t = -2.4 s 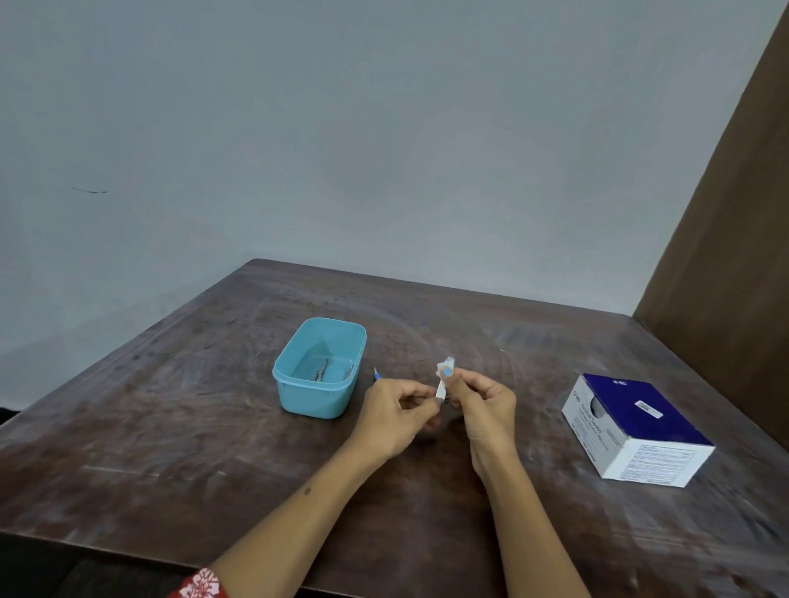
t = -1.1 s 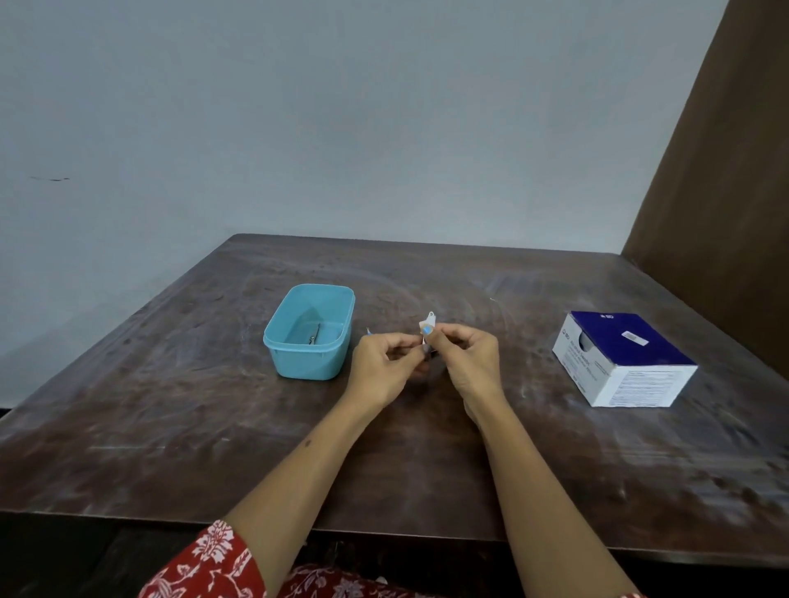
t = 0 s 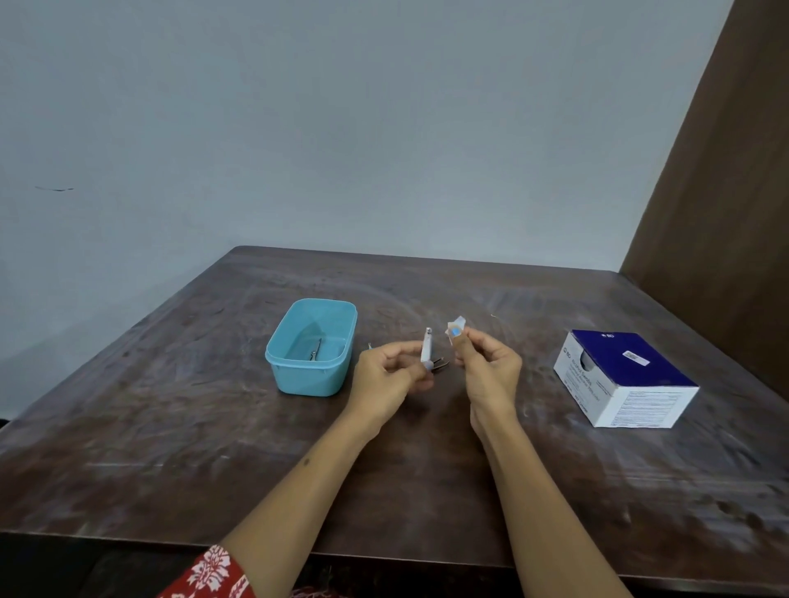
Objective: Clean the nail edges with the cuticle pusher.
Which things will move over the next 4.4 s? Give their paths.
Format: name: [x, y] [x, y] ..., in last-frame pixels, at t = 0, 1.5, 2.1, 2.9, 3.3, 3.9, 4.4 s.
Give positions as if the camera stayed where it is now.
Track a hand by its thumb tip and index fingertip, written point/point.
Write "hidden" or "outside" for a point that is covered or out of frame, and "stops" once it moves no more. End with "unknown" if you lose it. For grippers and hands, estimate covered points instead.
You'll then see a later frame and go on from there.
small white wipe: [456, 325] [425, 354] [437, 345] [438, 344] [429, 350] [432, 341] [426, 346]
right hand: [452, 328]/[454, 327] [435, 353]/[421, 338] [441, 346]/[437, 342] [432, 348]/[453, 336] [423, 354]/[435, 340] [430, 346]/[443, 335] [424, 349]/[429, 338]

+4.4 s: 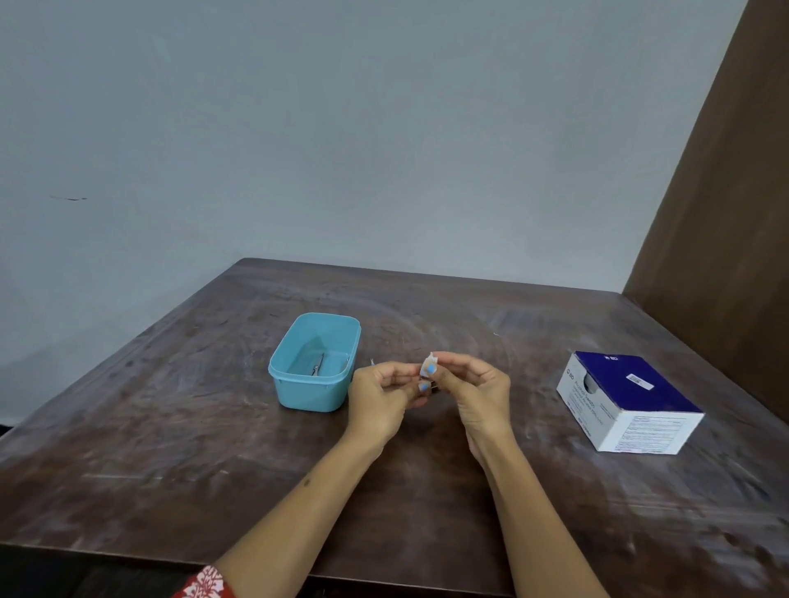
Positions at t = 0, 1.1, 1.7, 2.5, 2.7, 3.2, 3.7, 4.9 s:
small white wipe: [429, 364] [432, 363] [436, 362] [434, 364] [436, 363] [440, 363] [446, 361] [426, 365]

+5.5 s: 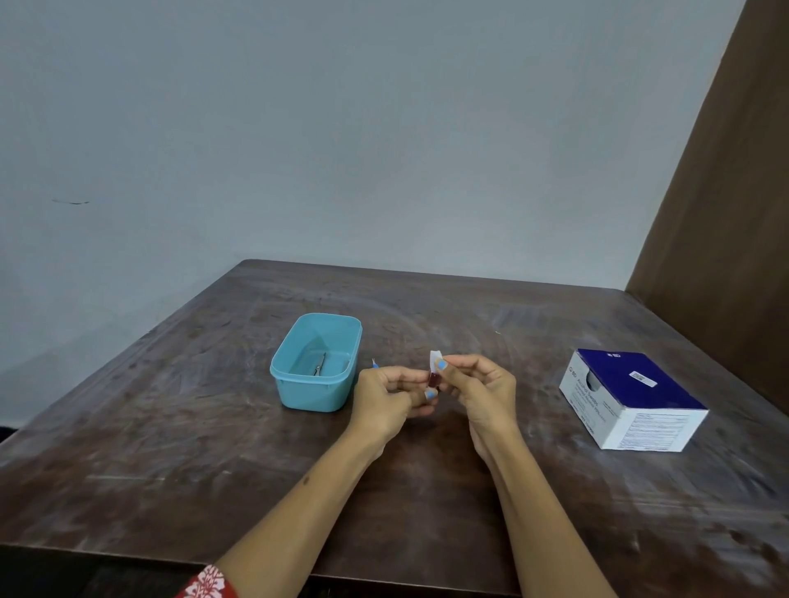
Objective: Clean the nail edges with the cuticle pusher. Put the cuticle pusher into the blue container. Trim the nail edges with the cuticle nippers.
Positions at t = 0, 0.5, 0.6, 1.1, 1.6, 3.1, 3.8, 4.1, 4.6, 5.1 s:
small white wipe: [436, 360] [462, 354] [465, 354] [463, 359] [462, 358] [441, 361] [436, 356] [443, 354] stops
metal nail clipper: [433, 381] [441, 377] [435, 361] hidden hidden [343, 366] stops
metal tweezers: hidden hidden [430, 387] [430, 387] [430, 387] [442, 353] [438, 350] [443, 360] stops
left hand: [434, 395]/[435, 377] [441, 392]/[440, 373] [436, 377]/[433, 358] [337, 360]/[330, 355] [355, 323]/[360, 326] [435, 387]/[438, 370] [435, 386]/[437, 366] [434, 390]/[438, 373] [433, 400]/[437, 382] [436, 399]/[444, 383]
right hand: [437, 365]/[441, 363] [464, 362]/[469, 351] [464, 359]/[467, 353] [464, 360]/[468, 357] [467, 357]/[469, 353] [442, 363]/[461, 348] [438, 357]/[438, 356] [445, 357]/[443, 352] [442, 360]/[441, 354] [446, 359]/[442, 359]

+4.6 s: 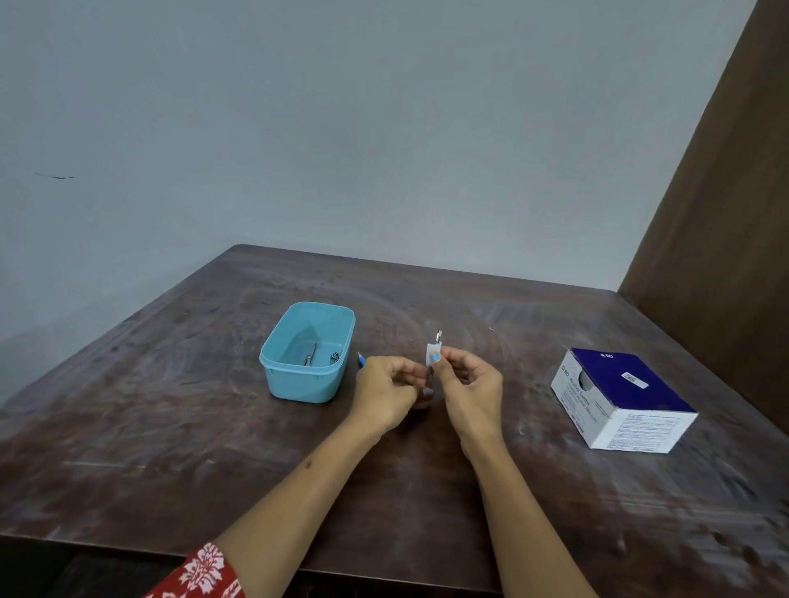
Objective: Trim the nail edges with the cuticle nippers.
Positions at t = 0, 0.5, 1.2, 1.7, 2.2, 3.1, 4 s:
metal tweezers: [434, 361] [438, 359] [436, 355] [435, 361] [442, 378] [441, 374] [434, 346]
left hand: [425, 395]/[430, 376] [428, 393]/[436, 377] [425, 388]/[431, 372] [423, 393]/[431, 379] [434, 407]/[442, 394] [435, 405]/[438, 387] [423, 348]/[419, 335]

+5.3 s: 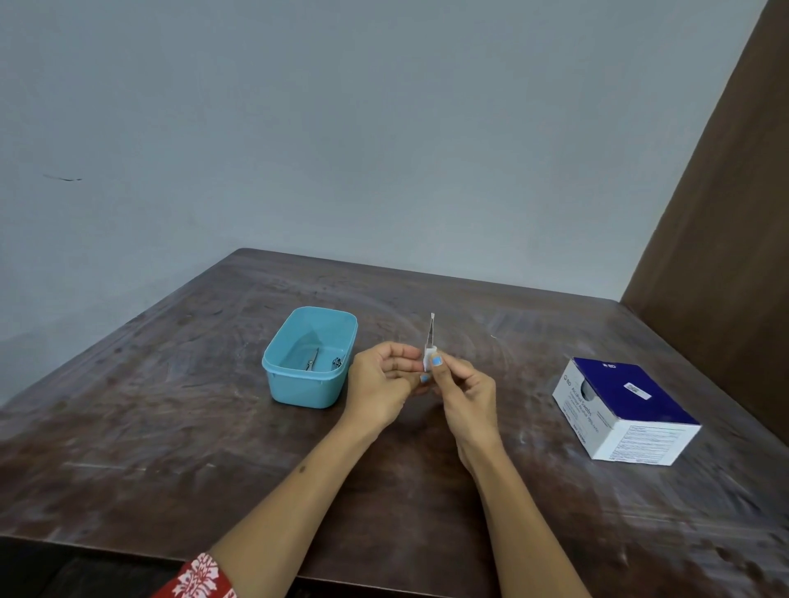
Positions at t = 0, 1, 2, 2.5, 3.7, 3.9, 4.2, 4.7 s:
small white wipe: [430, 356] [426, 369] [422, 374] [421, 379] stops
metal tweezers: [429, 342] [424, 353] stops
left hand: [426, 376]/[425, 358] [427, 353]/[423, 329] stops
right hand: [430, 358]/[423, 348] [422, 369]/[420, 367] [420, 373]/[419, 372] [423, 379]/[421, 387] stops

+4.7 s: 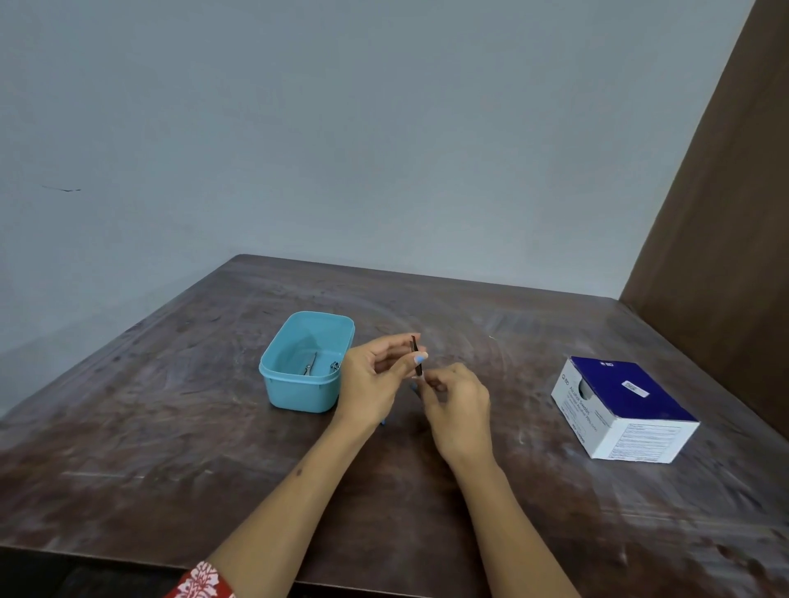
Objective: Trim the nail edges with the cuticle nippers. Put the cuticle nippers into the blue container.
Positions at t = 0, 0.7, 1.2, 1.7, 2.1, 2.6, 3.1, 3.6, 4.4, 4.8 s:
small white wipe: [417, 382] [429, 380] [433, 353] [429, 355] [431, 354] [434, 351] [473, 348] [462, 353] [451, 354] [447, 359]
metal tweezers: [418, 359] [412, 347] [425, 362] [424, 363] [426, 363] [427, 369] [435, 360] [329, 308] [320, 346] [316, 363]
left hand: [424, 356]/[418, 332] [419, 352]/[412, 329] [426, 369]/[427, 341] [420, 370]/[430, 347] [426, 369]/[432, 345] [428, 374]/[439, 352] [438, 372]/[435, 349] [339, 312]/[329, 298] [368, 349]/[367, 354] [383, 397]/[395, 388]
right hand: [418, 379]/[416, 384] [428, 378]/[426, 383] [429, 361]/[432, 352] [427, 362]/[427, 354] [431, 361]/[430, 351] [435, 359]/[438, 344] [479, 354]/[481, 346] [467, 360]/[468, 353] [457, 358]/[456, 354] [452, 370]/[451, 346]

